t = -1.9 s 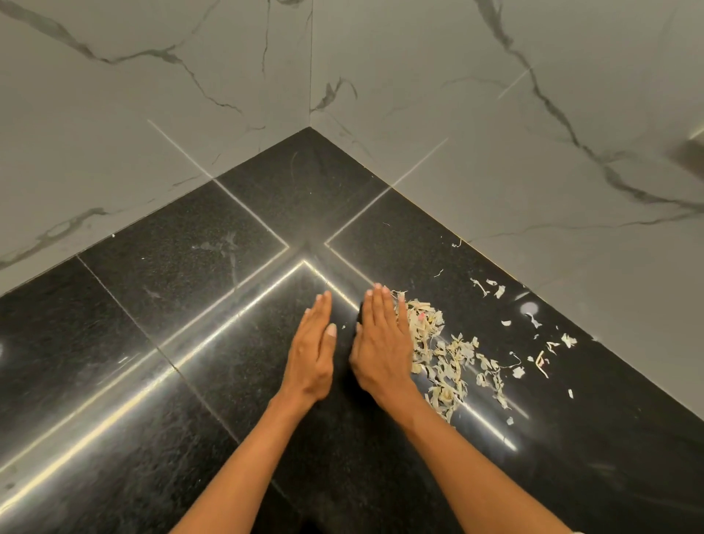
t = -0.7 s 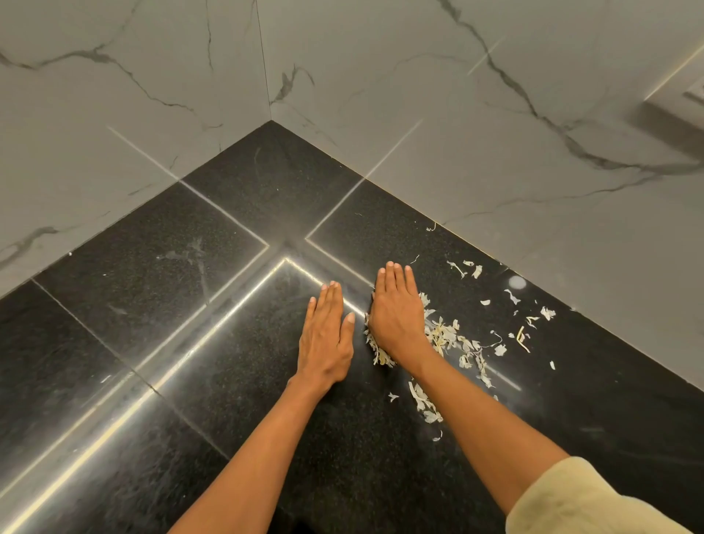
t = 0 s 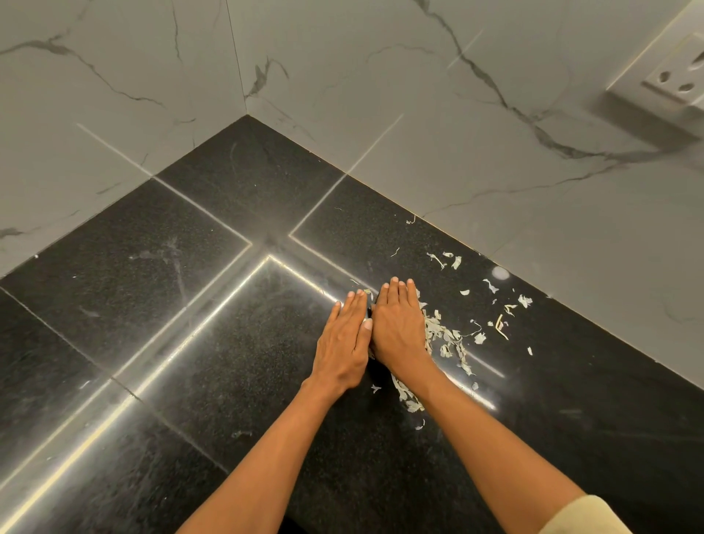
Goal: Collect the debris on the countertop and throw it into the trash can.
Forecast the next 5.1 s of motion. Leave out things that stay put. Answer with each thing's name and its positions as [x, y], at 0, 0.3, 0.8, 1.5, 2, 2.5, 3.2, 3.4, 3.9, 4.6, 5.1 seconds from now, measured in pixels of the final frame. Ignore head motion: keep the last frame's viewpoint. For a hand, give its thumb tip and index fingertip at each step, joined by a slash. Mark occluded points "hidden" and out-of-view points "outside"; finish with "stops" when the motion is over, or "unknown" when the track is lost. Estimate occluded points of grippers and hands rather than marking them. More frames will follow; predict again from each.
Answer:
pile of pale garlic peels: [433, 339] [445, 343] [412, 350] [405, 336] stops
left hand: [367, 321]/[363, 293] [384, 341]/[382, 314] [363, 356]/[362, 324] [372, 370]/[361, 333] [384, 373]/[367, 335] [382, 370]/[366, 335] stops
right hand: [374, 310]/[388, 281] [387, 326]/[398, 302] [413, 390]/[467, 368] [422, 394]/[471, 373] [421, 363]/[452, 334] [486, 349]/[526, 333] [514, 310]/[536, 291] [475, 327]/[489, 294] [526, 306]/[537, 296] [506, 310]/[522, 291] [485, 307]/[500, 282]

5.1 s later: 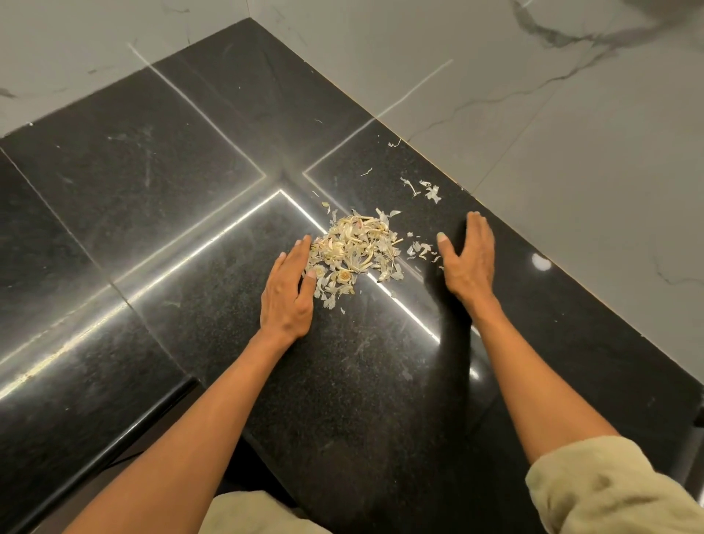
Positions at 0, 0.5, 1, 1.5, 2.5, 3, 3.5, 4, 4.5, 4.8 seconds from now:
pile of pale garlic peels: [354, 251] [354, 251] [349, 252] [350, 254] [350, 254] [350, 254] [340, 261] [332, 296] [332, 303] [331, 307]
left hand: [311, 268]/[307, 238] [311, 265]/[305, 234] [316, 228]/[312, 200] [320, 195]/[316, 170] [318, 195]/[319, 173] [317, 196]/[321, 173] [328, 221]/[342, 208] [320, 258]/[334, 242] [305, 260]/[318, 239] [318, 267]/[329, 246]
right hand: [444, 236]/[474, 217] [410, 214]/[430, 197] [362, 222]/[369, 191] [376, 168]/[384, 136] [347, 187]/[340, 165] [428, 199]/[431, 178] [352, 242]/[348, 216] [344, 281]/[338, 248] [358, 264]/[354, 239] [340, 275]/[328, 255]

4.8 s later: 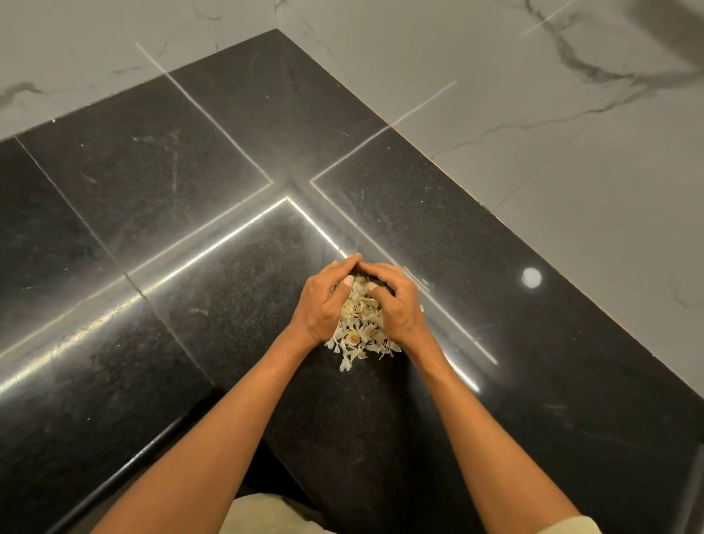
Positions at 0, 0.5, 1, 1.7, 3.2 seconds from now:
pile of pale garlic peels: [360, 319] [352, 316] [356, 313] [363, 313] [355, 285]
left hand: [351, 279]/[359, 258] [343, 287]/[355, 269] [343, 285]/[355, 267] [326, 296]/[329, 269] [349, 286]/[356, 259]
right hand: [371, 288]/[358, 267] [332, 359]/[354, 294] [344, 341]/[374, 282] [417, 308]/[436, 290] [367, 279]/[367, 258]

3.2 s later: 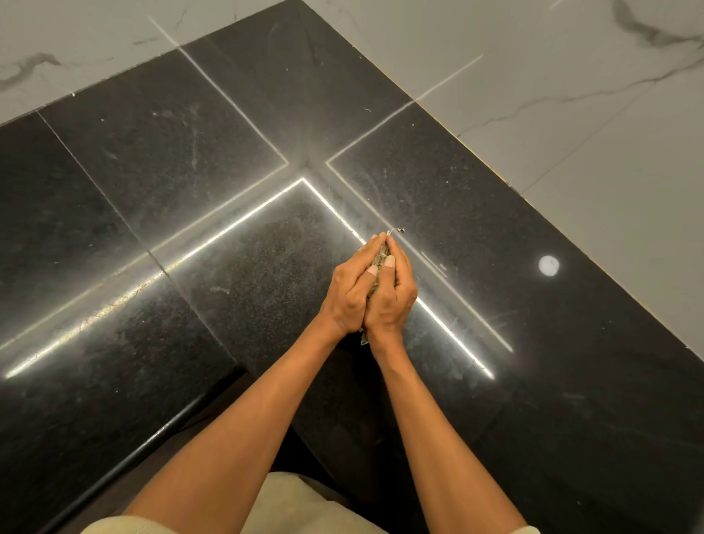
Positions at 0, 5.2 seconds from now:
pile of pale garlic peels: [378, 266] [370, 283]
left hand: [372, 268]/[379, 240] [246, 500]/[251, 440]
right hand: [391, 261]/[390, 239] [349, 482]/[371, 438]

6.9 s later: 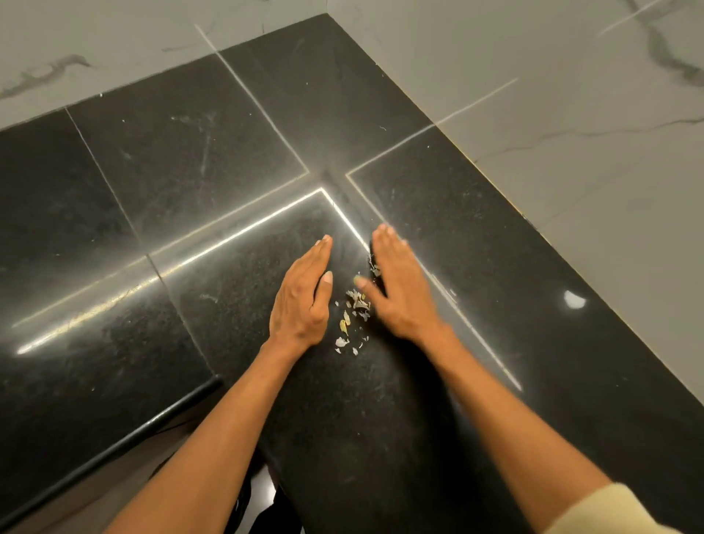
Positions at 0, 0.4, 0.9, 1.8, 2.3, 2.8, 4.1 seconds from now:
pile of pale garlic peels: [356, 308] [353, 317] [331, 348] [290, 408] [293, 397] [273, 435] [236, 476]
left hand: [326, 275]/[326, 242] [323, 281]/[328, 249] [306, 329]/[317, 295] [251, 437]/[230, 395] [247, 436]/[232, 394] [243, 435]/[228, 397] [223, 454]/[217, 425]
right hand: [356, 285]/[375, 242] [403, 249]/[400, 229] [332, 334]/[322, 305] [289, 403]/[270, 366] [290, 383]/[276, 346] [318, 378]/[314, 333] [238, 475]/[211, 430]

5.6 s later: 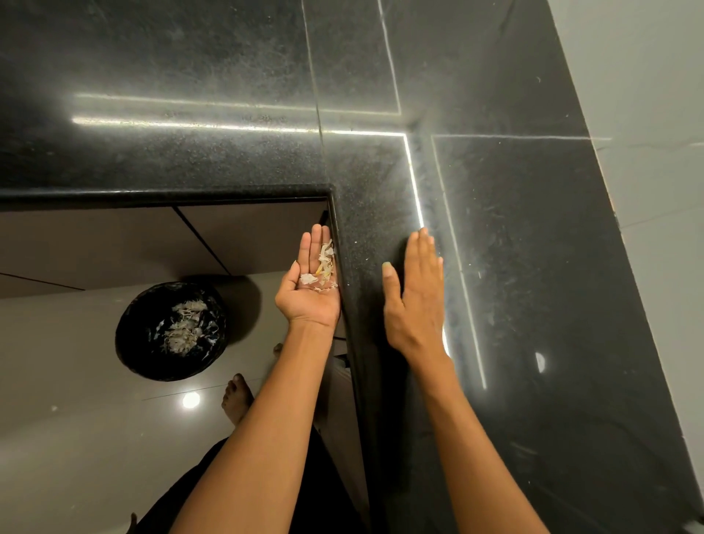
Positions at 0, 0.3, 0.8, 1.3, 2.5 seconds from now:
pile of pale garlic peels: [322, 270] [320, 273] [321, 284] [298, 301] [166, 329]
left hand: [303, 261]/[316, 233] [307, 266]/[317, 239] [304, 276]/[317, 248] [293, 286]/[309, 260] [143, 330]/[160, 310]
right hand: [382, 269]/[409, 236] [318, 299]/[336, 254] [323, 296]/[343, 251] [291, 308]/[297, 265] [177, 314]/[163, 315]

